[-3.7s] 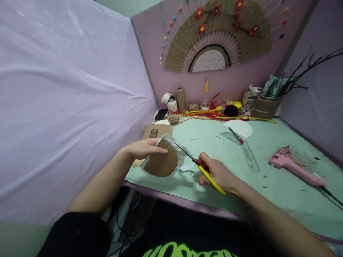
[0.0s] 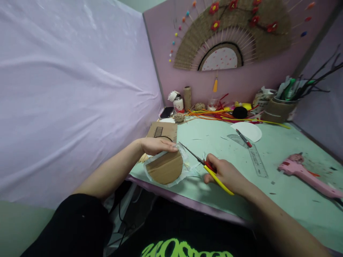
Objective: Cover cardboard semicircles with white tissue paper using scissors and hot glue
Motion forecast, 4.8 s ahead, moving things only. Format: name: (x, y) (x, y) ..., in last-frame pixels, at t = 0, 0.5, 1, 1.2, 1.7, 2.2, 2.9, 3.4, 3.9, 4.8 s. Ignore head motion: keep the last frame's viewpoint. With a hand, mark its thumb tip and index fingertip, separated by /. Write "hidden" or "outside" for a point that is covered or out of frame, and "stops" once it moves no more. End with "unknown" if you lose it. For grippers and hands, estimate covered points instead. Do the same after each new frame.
cardboard semicircle with white tissue paper: (167, 166) (178, 147) (176, 133) (176, 131) (176, 133) (176, 134) (178, 141) (192, 120) (186, 124) (172, 122)
scissors with yellow and red handles: (206, 166) (212, 155) (215, 152) (214, 152) (213, 153) (214, 153) (223, 146) (227, 125) (216, 132) (203, 149)
left hand: (178, 151)/(180, 154) (170, 148)/(173, 140) (169, 128)/(166, 124) (166, 125)/(163, 121) (168, 125)/(164, 121) (168, 126)/(165, 121) (172, 132)/(171, 126) (176, 118)/(189, 118) (186, 128)/(186, 123) (173, 125)/(172, 121)
right hand: (198, 174)/(211, 169) (205, 159)/(216, 161) (207, 155)/(216, 158) (208, 156)/(215, 159) (208, 156)/(213, 159) (209, 156)/(215, 161) (212, 147)/(219, 150) (203, 131)/(216, 131) (200, 134)/(213, 134) (197, 153)/(204, 155)

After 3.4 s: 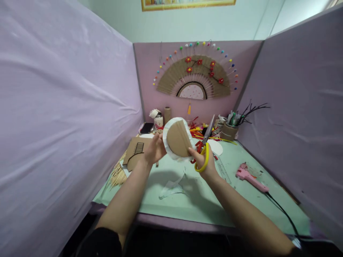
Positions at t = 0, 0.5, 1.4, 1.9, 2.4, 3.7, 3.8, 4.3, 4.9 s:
cardboard semicircle with white tissue paper: (178, 138) (170, 142) (157, 140) (157, 141) (157, 141) (157, 141) (158, 141) (178, 154) (183, 147)
scissors with yellow and red handles: (205, 144) (196, 149) (186, 165) (185, 166) (184, 166) (185, 167) (185, 167) (198, 153) (207, 152)
left hand: (166, 137)/(175, 137) (171, 146)/(169, 141) (157, 142)/(156, 138) (158, 142)/(157, 138) (158, 142)/(157, 138) (158, 143)/(157, 140) (158, 143)/(158, 140) (172, 158)/(173, 152) (173, 152)/(177, 151)
right hand: (188, 149)/(197, 149) (184, 151)/(193, 151) (181, 169)/(187, 171) (179, 171)/(187, 172) (180, 170)/(187, 172) (179, 171)/(188, 172) (179, 172)/(188, 172) (191, 152)/(194, 159) (195, 152)/(200, 153)

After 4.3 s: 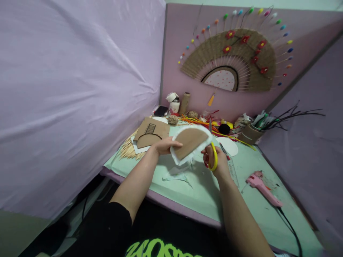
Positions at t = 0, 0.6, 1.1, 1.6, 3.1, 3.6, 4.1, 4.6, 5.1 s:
cardboard semicircle with white tissue paper: (190, 142) (198, 136) (171, 125) (166, 124) (168, 125) (167, 125) (165, 124) (169, 123) (169, 124)
scissors with yellow and red handles: (212, 146) (223, 147) (200, 151) (196, 154) (196, 156) (196, 156) (200, 153) (207, 153) (211, 155)
left hand: (183, 145)/(185, 139) (186, 138)/(190, 139) (172, 127)/(172, 122) (167, 124)/(166, 119) (169, 125)/(168, 121) (168, 126)/(167, 121) (166, 125)/(165, 120) (171, 127)/(171, 121) (171, 127)/(171, 122)
right hand: (205, 143)/(206, 151) (210, 144)/(215, 147) (195, 150)/(196, 155) (189, 157)/(195, 160) (188, 159)/(196, 161) (188, 158)/(197, 161) (193, 154)/(203, 159) (209, 156)/(211, 155) (176, 181)/(177, 164)

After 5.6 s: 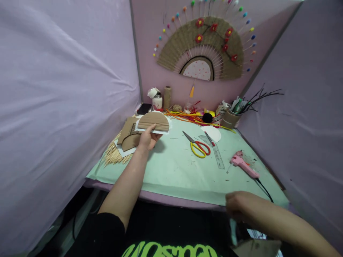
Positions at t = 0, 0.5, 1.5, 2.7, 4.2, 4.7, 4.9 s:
cardboard semicircle with white tissue paper: (154, 121) (153, 123) (164, 128) (174, 164) stops
left hand: (156, 125)/(156, 120) (155, 125)/(154, 120) (169, 131)/(166, 127) (164, 178)/(164, 167) (168, 165)/(166, 164) (178, 163)/(175, 154) (180, 162)/(176, 154)

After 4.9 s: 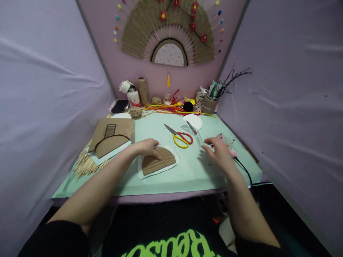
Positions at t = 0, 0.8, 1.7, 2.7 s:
cardboard semicircle with white tissue paper: (158, 161) (146, 139) (151, 144) (150, 144)
pink hot glue gun: (229, 149) (233, 144) (177, 146) (175, 148)
left hand: (160, 159)/(156, 151) (145, 144)/(143, 136) (149, 149)/(147, 140) (148, 148)/(146, 139)
right hand: (203, 146)/(204, 144) (232, 144)/(220, 142) (175, 155)/(172, 150) (175, 157)/(173, 155)

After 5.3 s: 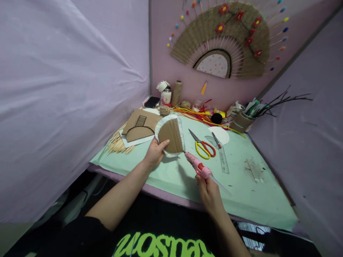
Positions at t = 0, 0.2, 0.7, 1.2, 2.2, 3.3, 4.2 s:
cardboard semicircle with white tissue paper: (170, 136) (171, 136) (165, 134) (175, 139) (183, 155) (181, 151) (185, 158)
pink hot glue gun: (198, 166) (198, 166) (218, 166) (249, 168) (254, 172) stops
left hand: (170, 140)/(165, 128) (170, 140)/(165, 128) (163, 136)/(161, 128) (170, 141)/(171, 130) (182, 155)/(179, 144) (181, 152)/(175, 141) (188, 159)/(181, 147)
right hand: (197, 174)/(193, 168) (198, 174)/(193, 168) (218, 171)/(214, 167) (248, 166)/(251, 163) (194, 152)/(190, 148) (203, 155)/(194, 161) (195, 150)/(192, 155)

